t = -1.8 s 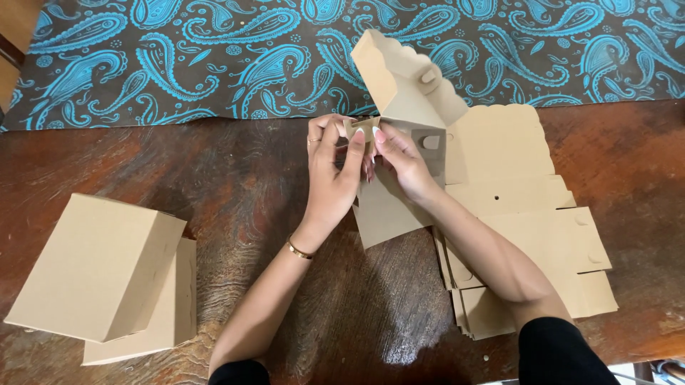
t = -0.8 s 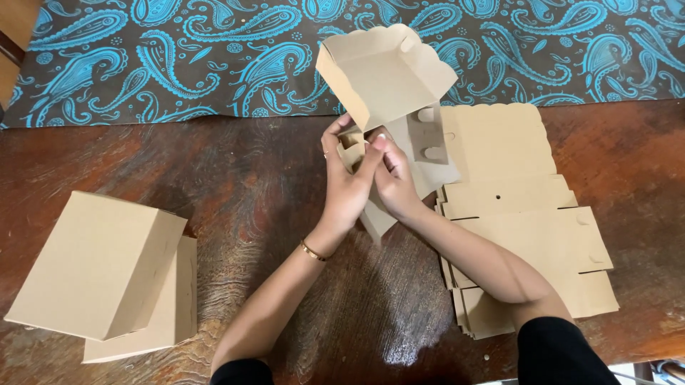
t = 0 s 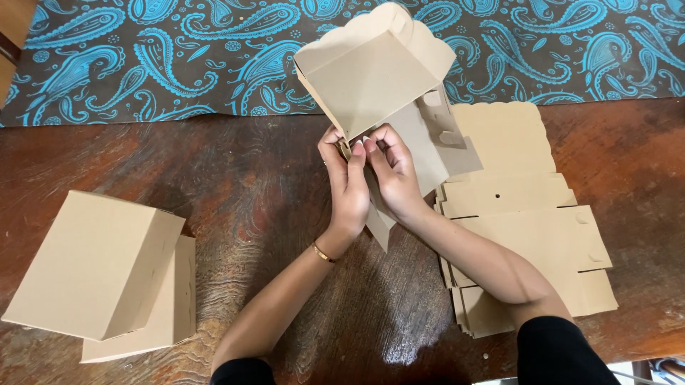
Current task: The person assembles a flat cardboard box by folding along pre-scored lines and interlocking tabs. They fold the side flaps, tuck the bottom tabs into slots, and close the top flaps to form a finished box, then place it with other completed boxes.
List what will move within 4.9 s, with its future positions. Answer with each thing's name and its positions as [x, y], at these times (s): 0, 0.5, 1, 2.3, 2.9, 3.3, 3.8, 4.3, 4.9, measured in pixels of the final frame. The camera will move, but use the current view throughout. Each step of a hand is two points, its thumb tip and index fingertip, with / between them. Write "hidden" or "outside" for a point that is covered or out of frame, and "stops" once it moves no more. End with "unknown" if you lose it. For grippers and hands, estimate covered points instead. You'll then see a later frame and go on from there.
brown cardboard box with scalloped lid: [390, 118] [378, 109] [375, 108] [374, 85] [395, 82] [380, 84] [371, 87] [370, 81] [368, 80]
left hand: [358, 146]/[348, 132] [331, 141]/[316, 116] [325, 136]/[324, 115] [335, 122]/[316, 66] [398, 181]/[374, 127] [380, 164]/[371, 130] [351, 168]/[333, 138] [338, 170]/[329, 141] [368, 163]/[293, 69]
right hand: [372, 141]/[368, 149] [370, 144]/[354, 130] [362, 168]/[334, 141] [435, 80]/[421, 68] [448, 68]/[414, 62] [438, 74]/[404, 71] [436, 86]/[415, 88] [440, 75]/[409, 65] [445, 79]/[410, 70]

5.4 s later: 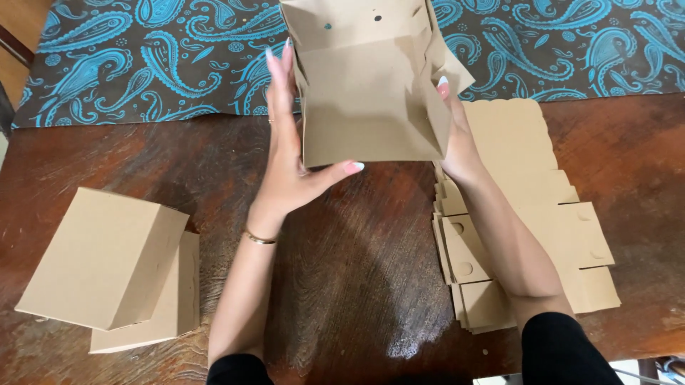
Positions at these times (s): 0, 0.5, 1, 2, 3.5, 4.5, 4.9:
brown cardboard box with scalloped lid: [371, 81] [372, 87] [384, 86] [365, 58] [341, 130] [333, 126] [330, 124]
left hand: [358, 165]/[273, 62] [361, 200]/[288, 68] [379, 200]/[349, 107] [327, 117]/[269, 68] [379, 138]/[393, 141] [377, 140]/[375, 132] [372, 142]/[368, 128]
right hand: [443, 83]/[411, 70] [456, 93]/[427, 89] [462, 97]/[454, 61] [427, 115]/[466, 41] [384, 121]/[389, 122] [389, 127]/[374, 123] [380, 130]/[367, 135]

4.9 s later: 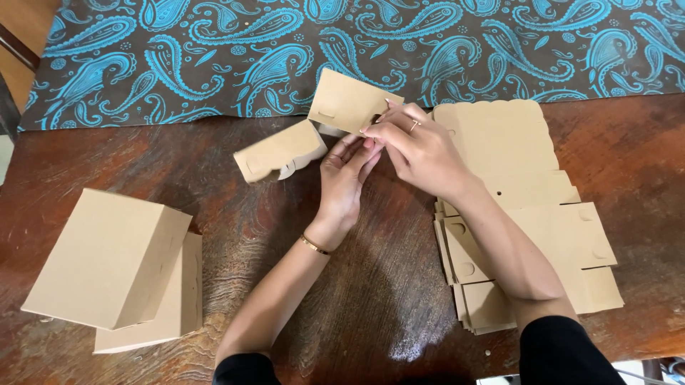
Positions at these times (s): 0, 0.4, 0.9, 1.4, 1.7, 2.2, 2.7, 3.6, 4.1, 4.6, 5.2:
brown cardboard box with scalloped lid: [330, 124] [328, 126] [326, 148] [327, 147] [328, 144] [327, 144] [349, 121] [362, 106] [371, 103] [371, 105] [377, 104]
left hand: [372, 142]/[368, 129] [369, 140]/[363, 123] [388, 145]/[383, 130] [376, 145]/[374, 132] [371, 144]/[362, 120] [356, 131]/[368, 140] [385, 188]/[374, 146] [350, 155]/[347, 165] [349, 133]/[356, 139] [352, 133]/[358, 142] [360, 143]/[355, 147]
right hand: [379, 129]/[367, 135] [376, 129]/[369, 137] [382, 123]/[384, 125] [382, 125]/[384, 117] [374, 133]/[373, 104] [372, 143]/[370, 95] [400, 103]/[405, 97] [360, 171]/[359, 157] [375, 147]/[369, 140] [376, 148]/[373, 141] [372, 147]/[362, 139]

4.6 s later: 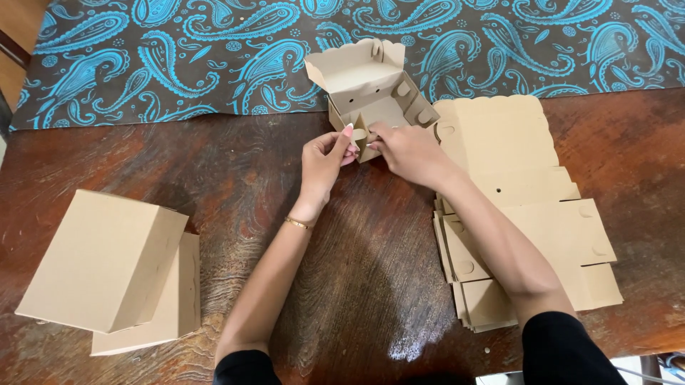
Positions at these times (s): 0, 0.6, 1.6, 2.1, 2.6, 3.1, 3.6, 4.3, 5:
brown cardboard box with scalloped lid: [369, 101] [376, 100] [359, 137] [358, 123] [361, 137] [360, 140] [355, 133] [355, 109] [358, 116]
left hand: [350, 129]/[357, 138] [359, 139]/[353, 144] [305, 104]/[315, 111] [305, 126]/[312, 108] [310, 147]/[316, 107] [327, 183]/[317, 107] [323, 144]/[308, 99] [315, 114]/[305, 90] [314, 112]/[313, 103]
right hand: [375, 144]/[372, 137] [371, 144]/[361, 136] [406, 90]/[400, 126] [406, 116]/[394, 100] [400, 138]/[385, 92] [409, 169]/[385, 99] [394, 137]/[381, 92] [389, 95]/[388, 81] [397, 88]/[384, 93]

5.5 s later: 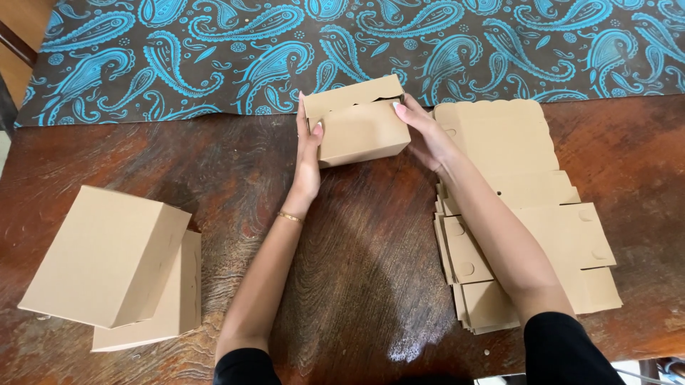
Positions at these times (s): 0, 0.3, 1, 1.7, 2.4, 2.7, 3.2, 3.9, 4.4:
brown cardboard box with scalloped lid: [356, 121] [354, 121] [351, 121] [355, 127] [368, 131] [325, 109] [191, 129] [170, 166] [156, 172]
closed brown cardboard box: [105, 256] [105, 256] [105, 256] [105, 256] [105, 256] [105, 256] [105, 256] [100, 269] [94, 291]
left hand: [323, 123]/[302, 90] [316, 128]/[298, 95] [310, 125]/[301, 93] [338, 135]/[304, 95] [360, 168]/[324, 117] [351, 156]/[331, 117] [352, 157]/[334, 125] stops
right hand: [396, 106]/[385, 92] [397, 96]/[384, 84] [406, 103]/[394, 99] [384, 130]/[392, 105] [401, 151]/[399, 100] [375, 133]/[371, 79] [262, 128]/[232, 94] [242, 149]/[198, 125] [233, 155]/[188, 131]

